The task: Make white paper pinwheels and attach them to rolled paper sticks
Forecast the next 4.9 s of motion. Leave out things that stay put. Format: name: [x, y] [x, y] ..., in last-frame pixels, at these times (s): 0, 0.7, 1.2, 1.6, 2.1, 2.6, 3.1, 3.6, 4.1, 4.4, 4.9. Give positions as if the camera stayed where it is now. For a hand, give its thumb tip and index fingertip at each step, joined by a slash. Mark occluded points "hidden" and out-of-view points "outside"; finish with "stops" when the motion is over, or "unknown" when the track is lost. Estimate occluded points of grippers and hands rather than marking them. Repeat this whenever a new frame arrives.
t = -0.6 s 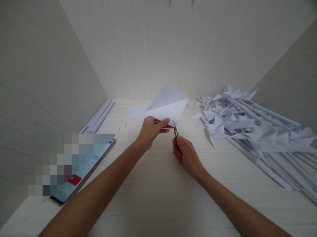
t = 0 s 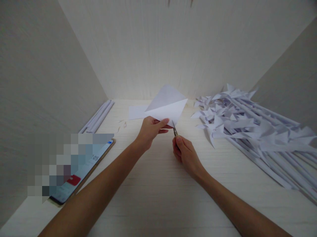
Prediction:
creased white paper square: [167, 105] [172, 109] [173, 111] [174, 112] [176, 113] [177, 114] [176, 114] [175, 113] [155, 99] [163, 100] [161, 100]
left hand: [172, 119]/[171, 123] [176, 123]/[173, 126] [177, 125]/[174, 128] [177, 126]/[174, 129] [177, 128]/[175, 131] [178, 129]/[175, 130] [179, 130]/[176, 129] [172, 121]/[168, 120] [156, 113]/[154, 117] [167, 117]/[164, 120] [166, 116]/[166, 119]

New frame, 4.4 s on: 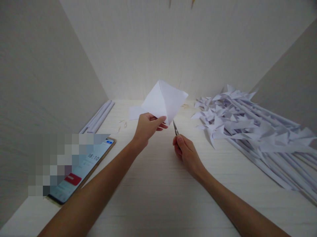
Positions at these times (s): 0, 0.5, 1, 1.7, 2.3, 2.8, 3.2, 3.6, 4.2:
creased white paper square: [164, 101] [162, 101] [167, 104] [166, 104] [167, 104] [167, 104] [168, 105] [169, 105] [172, 109]
left hand: [167, 117]/[165, 121] [167, 116]/[167, 120] [171, 119]/[171, 122] [170, 118]/[170, 122] [170, 119]/[170, 124] [171, 120]/[171, 124] [172, 121]/[171, 124] [173, 121]/[173, 124] [175, 124]/[175, 127]

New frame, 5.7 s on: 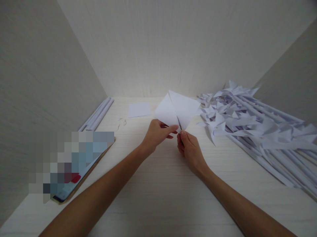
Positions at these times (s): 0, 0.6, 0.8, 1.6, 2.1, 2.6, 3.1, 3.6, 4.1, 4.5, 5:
creased white paper square: [177, 110] [179, 117] [179, 117] [170, 117] [168, 118] [181, 109] [174, 106] [171, 96] stops
small metal thread snips: [181, 129] [180, 128] [185, 126] [195, 124] [188, 124] [193, 123] [196, 123] [178, 129] stops
left hand: [179, 127]/[177, 129] [160, 118]/[159, 120] [171, 114]/[173, 107] [167, 114]/[165, 110] [166, 115]/[160, 109] [171, 114]/[165, 113] [175, 117]/[172, 121] [174, 110]/[172, 115] stops
right hand: [180, 129]/[180, 143] [180, 129]/[179, 143] [186, 129]/[181, 143] [195, 126]/[186, 138] [187, 127]/[180, 135] [193, 125]/[184, 131] [194, 126]/[184, 131] [180, 132]/[174, 144] stops

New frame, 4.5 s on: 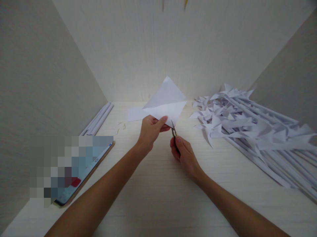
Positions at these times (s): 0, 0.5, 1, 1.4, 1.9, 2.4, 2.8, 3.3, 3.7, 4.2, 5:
creased white paper square: [166, 103] [167, 103] [167, 104] [170, 108] [174, 112] [177, 115] [177, 115] [157, 124] [159, 129] [159, 132] [158, 124]
small metal thread snips: [174, 133] [174, 133] [175, 133] [176, 133] [178, 132] [179, 131] [179, 131] [182, 128] [188, 130] [187, 134] [177, 139]
left hand: [168, 117]/[168, 118] [169, 117]/[168, 118] [171, 118]/[170, 121] [173, 121]/[172, 124] [178, 125]/[176, 127] [179, 127]/[177, 128] [177, 126]/[175, 127] [163, 125]/[163, 125] [166, 137]/[166, 132] [166, 138]/[166, 134] [166, 136]/[164, 130]
right hand: [175, 135]/[172, 147] [175, 135]/[172, 148] [176, 134]/[174, 148] [176, 133]/[175, 148] [179, 132]/[177, 146] [179, 131]/[177, 145] [179, 132]/[175, 145] [179, 131]/[175, 137] [170, 138]/[175, 133] [170, 140]/[174, 139] [166, 141]/[168, 145]

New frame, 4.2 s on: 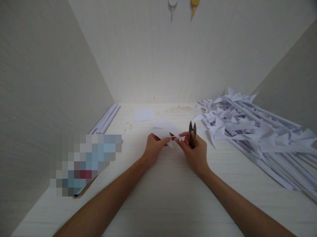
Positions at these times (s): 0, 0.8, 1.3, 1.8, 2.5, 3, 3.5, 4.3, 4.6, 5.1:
creased white paper square: [165, 132] [165, 124] [166, 128] [166, 126] [148, 118] [157, 117] [161, 121] [161, 121] [160, 120] [169, 120]
small metal thread snips: [193, 134] [183, 139] [180, 137] [180, 137] [176, 134] [176, 133] [177, 134] [177, 134] [177, 133] [195, 132]
left hand: [172, 138]/[172, 134] [172, 135]/[170, 130] [172, 134]/[168, 128] [172, 135]/[169, 127] [161, 125]/[158, 127] [169, 117]/[168, 118] [172, 121]/[171, 122] [173, 121]/[170, 123] [171, 120]/[168, 121] [181, 126]/[177, 124]
right hand: [176, 139]/[179, 138] [172, 141]/[174, 145] [171, 140]/[176, 145] [171, 140]/[179, 148] [177, 135]/[172, 144] [178, 135]/[177, 148] [178, 135]/[178, 148] [178, 135]/[178, 149] [180, 135]/[178, 148] [180, 134]/[181, 138]

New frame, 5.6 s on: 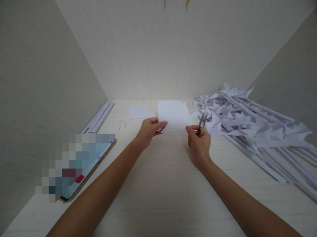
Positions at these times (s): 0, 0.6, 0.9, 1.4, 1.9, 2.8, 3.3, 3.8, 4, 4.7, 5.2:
creased white paper square: [173, 116] [167, 116] [166, 113] [168, 111] [169, 113] [164, 115] [155, 108] [158, 110] [158, 110] [172, 113] [174, 113]
small metal thread snips: [202, 125] [192, 128] [191, 129] [191, 129] [190, 128] [185, 127] [173, 131] [174, 130] [174, 131] [189, 132] [202, 126]
left hand: [170, 123]/[166, 124] [175, 125]/[171, 120] [175, 124]/[170, 116] [176, 124]/[172, 118] [178, 125]/[173, 121] [173, 121]/[170, 123] [166, 114]/[164, 114] [168, 116]/[167, 118] [168, 116]/[167, 119] [180, 124]/[176, 125] [173, 123]/[170, 123]
right hand: [186, 126]/[189, 130] [178, 132]/[179, 131] [173, 134]/[175, 135] [173, 132]/[177, 135] [176, 130]/[178, 136] [184, 125]/[177, 133] [174, 133]/[173, 144] [175, 132]/[175, 145] [175, 132]/[175, 146] [173, 132]/[178, 136] [186, 125]/[190, 130]

